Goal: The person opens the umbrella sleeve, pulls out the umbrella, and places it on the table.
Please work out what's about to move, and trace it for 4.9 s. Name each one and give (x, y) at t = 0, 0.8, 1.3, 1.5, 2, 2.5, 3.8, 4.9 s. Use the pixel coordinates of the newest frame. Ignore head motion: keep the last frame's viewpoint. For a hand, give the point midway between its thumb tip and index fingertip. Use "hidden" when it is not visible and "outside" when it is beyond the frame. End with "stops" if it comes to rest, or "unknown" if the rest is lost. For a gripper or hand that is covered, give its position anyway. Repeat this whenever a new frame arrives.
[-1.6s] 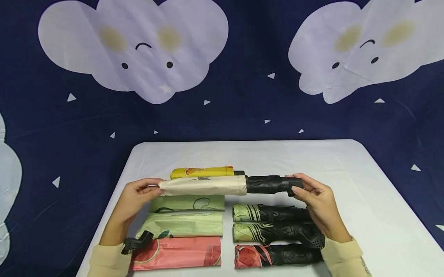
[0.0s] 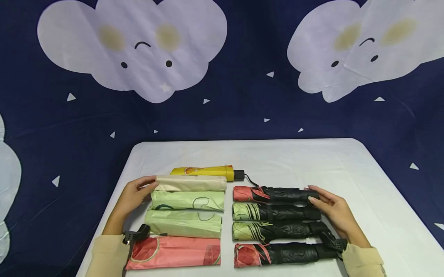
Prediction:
black folded umbrella with red tip: (275, 195) (275, 196) (266, 195) stops
yellow umbrella sleeve: (203, 172) (203, 172) (203, 172) (203, 172) (203, 172) (202, 174) (202, 173) (211, 176)
black folded umbrella with yellow tip: (239, 175) (239, 175) (239, 175) (239, 175) (239, 175) (238, 175) (238, 175) (262, 177)
left hand: (158, 181) (158, 185) (149, 177) (153, 168) (172, 168) (176, 173) (176, 172) (179, 175)
right hand: (312, 193) (310, 194) (316, 184) (304, 170) (249, 170) (241, 175) (242, 176) (261, 178)

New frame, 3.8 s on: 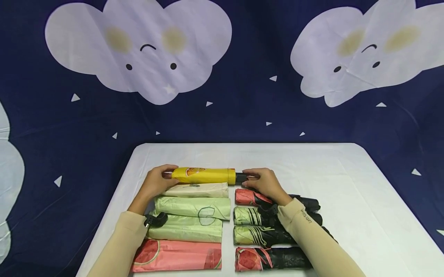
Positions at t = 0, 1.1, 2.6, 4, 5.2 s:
yellow umbrella sleeve: (204, 175) (213, 178) (211, 180) (187, 173) (188, 176)
black folded umbrella with yellow tip: (240, 178) (265, 180) (262, 182) (260, 177) (274, 185)
left hand: (178, 174) (181, 176) (182, 181) (160, 173) (165, 176)
right hand: (243, 178) (263, 180) (275, 181) (303, 177) (310, 183)

